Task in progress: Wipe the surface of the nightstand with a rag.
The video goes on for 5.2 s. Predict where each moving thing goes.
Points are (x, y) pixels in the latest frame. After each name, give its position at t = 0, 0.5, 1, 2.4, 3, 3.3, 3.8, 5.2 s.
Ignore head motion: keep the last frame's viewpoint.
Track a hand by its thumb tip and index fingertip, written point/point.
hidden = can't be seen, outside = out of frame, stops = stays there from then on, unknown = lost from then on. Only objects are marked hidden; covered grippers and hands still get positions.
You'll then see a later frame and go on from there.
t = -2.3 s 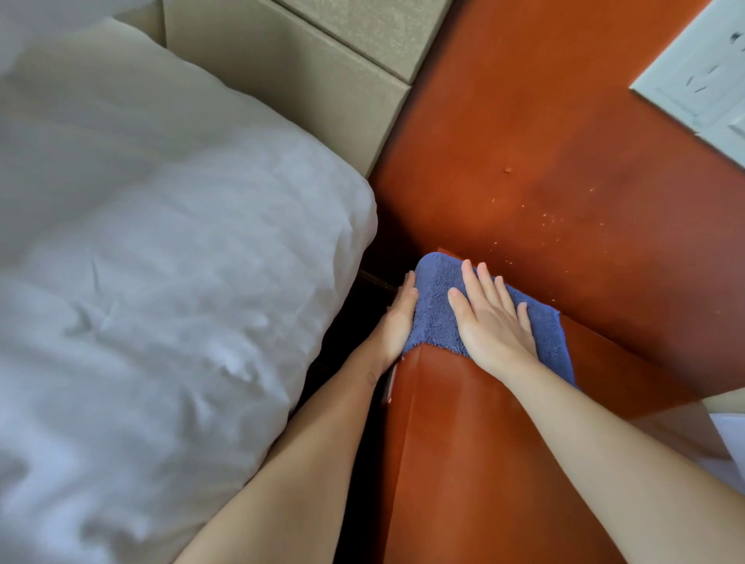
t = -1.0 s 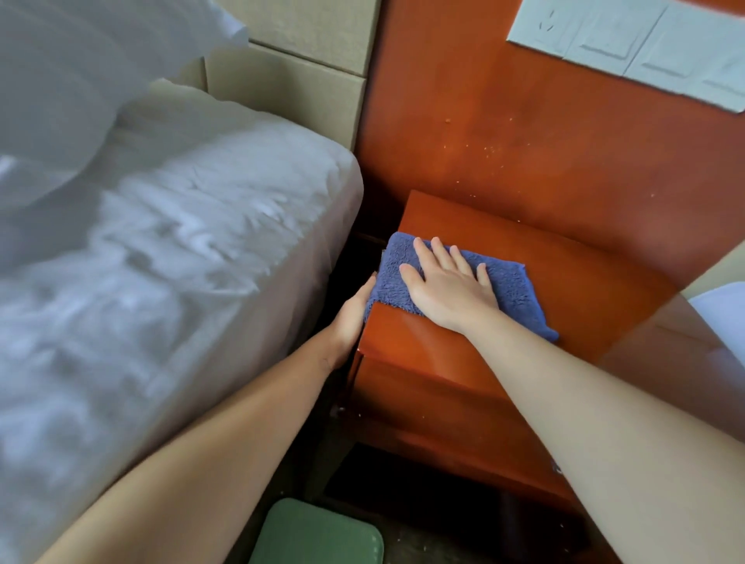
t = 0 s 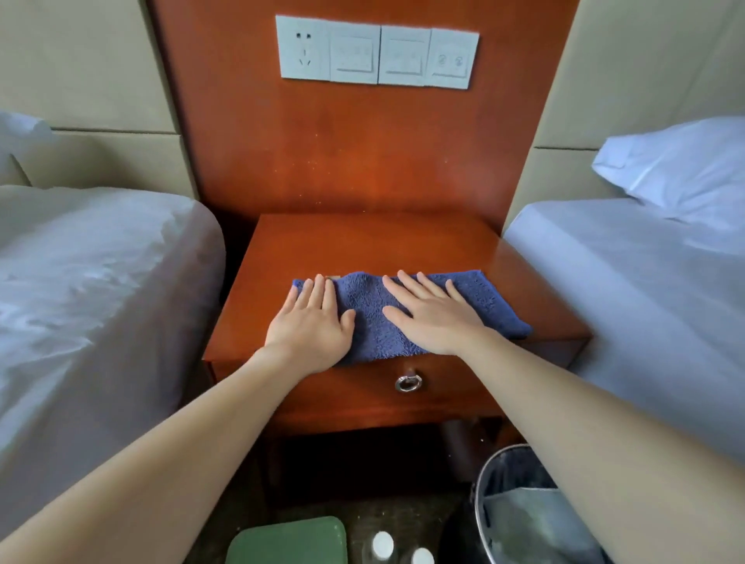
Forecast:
blue rag: (393, 314) (475, 297) (486, 292) (467, 246) (465, 240) (476, 254) (516, 304) (390, 307)
left hand: (350, 304)/(326, 272) (462, 288)/(449, 259) (483, 278)/(471, 250) (472, 234)/(465, 213) (471, 229)/(464, 210) (482, 245)/(472, 223) (516, 293)/(497, 261) (293, 301)/(288, 295)
right hand: (387, 304)/(384, 274) (494, 289)/(491, 260) (496, 280)/(540, 260) (478, 238)/(467, 238) (475, 235)/(472, 226) (492, 249)/(482, 240) (530, 297)/(518, 288) (479, 296)/(500, 290)

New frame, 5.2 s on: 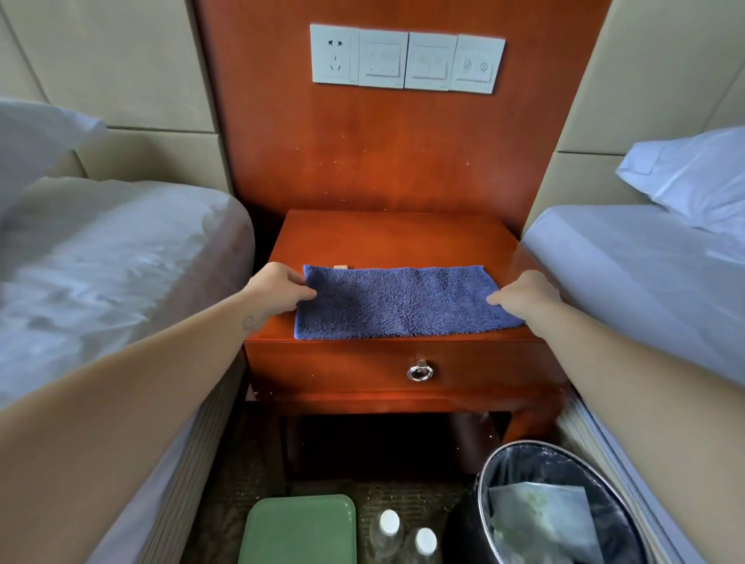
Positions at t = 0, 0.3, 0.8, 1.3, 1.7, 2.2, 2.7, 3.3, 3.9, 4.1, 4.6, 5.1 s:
blue rag: (404, 302) (404, 301) (403, 295) (408, 158) (431, 123) (403, 261) (401, 260) (404, 289) (411, 294) (406, 298) (431, 279) (463, 296)
left hand: (315, 292)/(310, 287) (326, 278)/(316, 282) (323, 251)/(322, 251) (290, 107)/(285, 94) (272, 29)/outside (297, 186)/(298, 180) (301, 206)/(304, 201) (296, 307)/(307, 301) (316, 277)/(304, 284) (314, 274)/(303, 281) (335, 221)/(339, 218) (457, 274)/(456, 246)
right hand: (490, 297)/(511, 291) (474, 276)/(486, 280) (456, 250)/(474, 259) (516, 103)/(513, 94) (564, 30)/(562, 17) (493, 182)/(494, 177) (492, 207)/(489, 197) (506, 304)/(494, 301) (351, 307)/(355, 305) (279, 336)/(310, 294) (363, 263)/(362, 266) (503, 309)/(516, 299)

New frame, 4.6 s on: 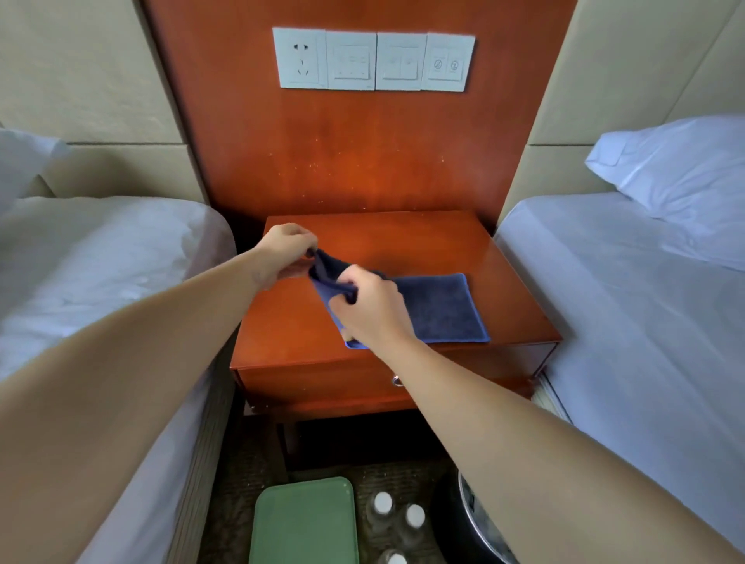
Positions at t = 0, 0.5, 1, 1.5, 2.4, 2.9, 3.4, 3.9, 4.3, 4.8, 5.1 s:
blue rag: (407, 306) (437, 312) (440, 301) (477, 297) (484, 327) (520, 306) (482, 286) (471, 283) stops
left hand: (315, 245)/(319, 242) (433, 289)/(432, 258) (332, 297)/(326, 266) (290, 296)/(284, 271) (302, 305)/(298, 278) (330, 293)/(318, 259) (331, 294)/(317, 260) (335, 291)/(320, 261) (356, 326)/(340, 282) (347, 420)/(352, 392) (353, 490)/(358, 474)
right hand: (344, 293)/(343, 297) (475, 321)/(486, 312) (389, 286)/(406, 264) (434, 288)/(434, 263) (441, 320)/(435, 293) (473, 290)/(483, 267) (435, 277)/(442, 252) (407, 277)/(415, 251) (389, 316)/(399, 284) (421, 426)/(410, 406) (434, 488)/(426, 471)

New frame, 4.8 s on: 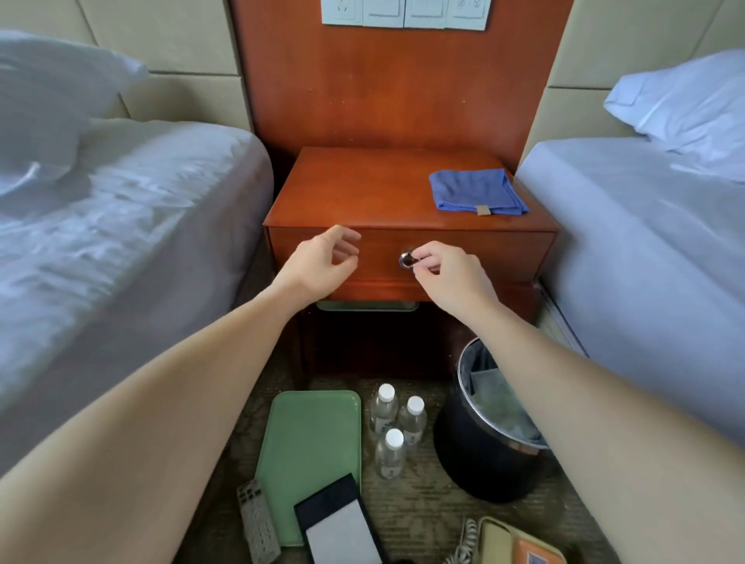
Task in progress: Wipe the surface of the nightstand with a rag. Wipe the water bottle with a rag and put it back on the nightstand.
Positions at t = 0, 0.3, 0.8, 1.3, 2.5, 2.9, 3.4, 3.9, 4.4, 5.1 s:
blue rag: (475, 192) (475, 192) (475, 192) (475, 192) (475, 192) (475, 192) (475, 192) (475, 192) (456, 177) (417, 160)
clear water bottle with white cap: (391, 455) (391, 455) (391, 455) (391, 458) (385, 361) (389, 288) (390, 191) (371, 183) (381, 172) (401, 176)
left hand: (355, 255)/(361, 237) (356, 312)/(362, 303) (362, 399)/(368, 392) (379, 459)/(381, 439) (390, 402)/(376, 366) (397, 320)/(379, 296) (397, 193)/(383, 195) (375, 171)/(370, 181) (382, 154)/(380, 168) (405, 174)/(395, 170)
right hand: (418, 262)/(411, 253) (426, 319)/(421, 312) (419, 407)/(412, 403) (387, 456)/(395, 434) (398, 321)/(397, 314) (403, 224)/(399, 224) (406, 105)/(402, 122) (434, 187)/(456, 177) (465, 148)/(457, 160) (406, 112)/(418, 134)

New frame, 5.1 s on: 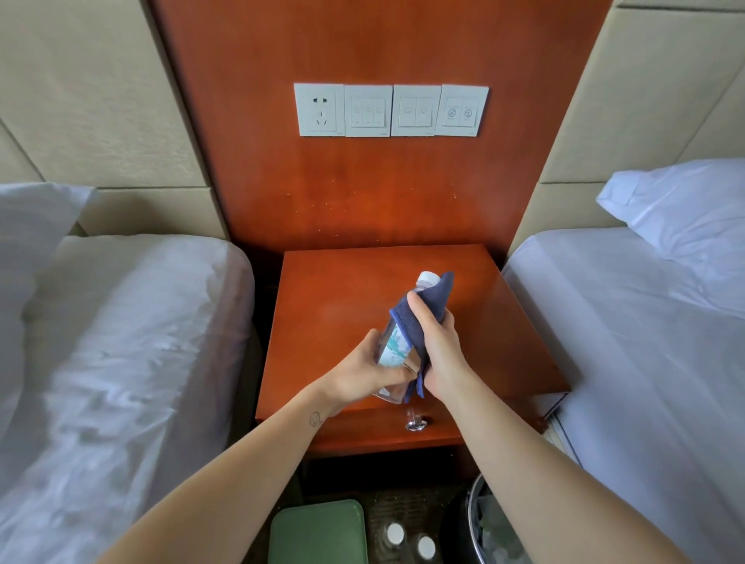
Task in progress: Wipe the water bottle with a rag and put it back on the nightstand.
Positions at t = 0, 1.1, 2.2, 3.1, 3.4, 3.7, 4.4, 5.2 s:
blue rag: (420, 326) (422, 306) (422, 299) (391, 336) (389, 352) (395, 352) (409, 343) (411, 381)
clear water bottle with white cap: (403, 341) (416, 334) (412, 336) (386, 339) (375, 327) (383, 334) (367, 318) (376, 329)
left hand: (413, 378)/(398, 352) (421, 370)/(403, 345) (421, 374)/(399, 362) (381, 281)/(389, 297) (362, 269)/(371, 287) (377, 278)/(388, 294) (333, 275)/(339, 291) (362, 267)/(378, 292)
right hand: (409, 296)/(419, 300) (422, 279)/(423, 298) (415, 273)/(414, 292) (352, 337)/(381, 317) (362, 333)/(389, 298) (360, 323)/(379, 308) (381, 359)/(403, 310) (370, 328)/(373, 350)

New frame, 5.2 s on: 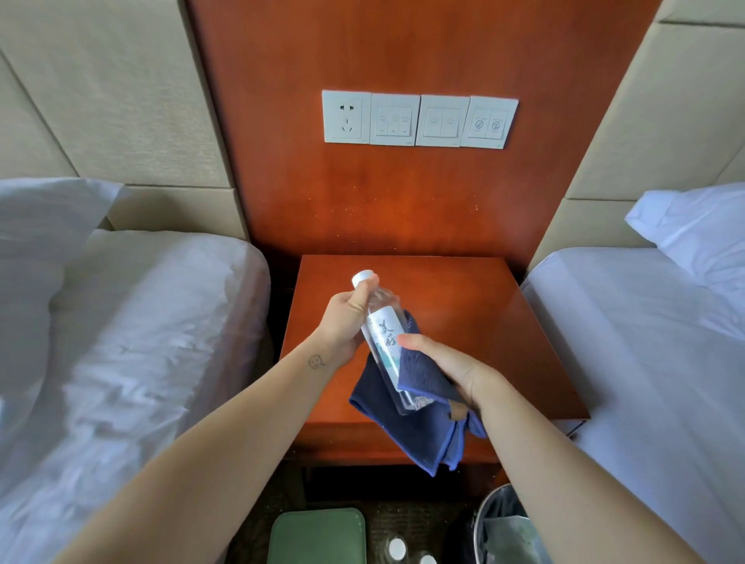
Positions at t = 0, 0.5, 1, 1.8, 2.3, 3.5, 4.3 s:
blue rag: (424, 398) (413, 365) (420, 355) (417, 365) (442, 369) (424, 365) (425, 343)
clear water bottle with white cap: (391, 342) (374, 336) (381, 326) (379, 328) (378, 325) (424, 330) (432, 311)
left hand: (381, 278)/(395, 304) (342, 291)/(340, 318) (342, 300)/(352, 318) (330, 307)/(350, 321) (334, 280)/(348, 296) (429, 276)/(418, 309) (406, 344)/(396, 332)
right hand: (386, 341)/(387, 364) (390, 379)/(416, 330) (412, 317)/(414, 309) (406, 321)/(423, 317) (439, 336)/(440, 345) (389, 341)/(435, 318) (429, 290)/(421, 303)

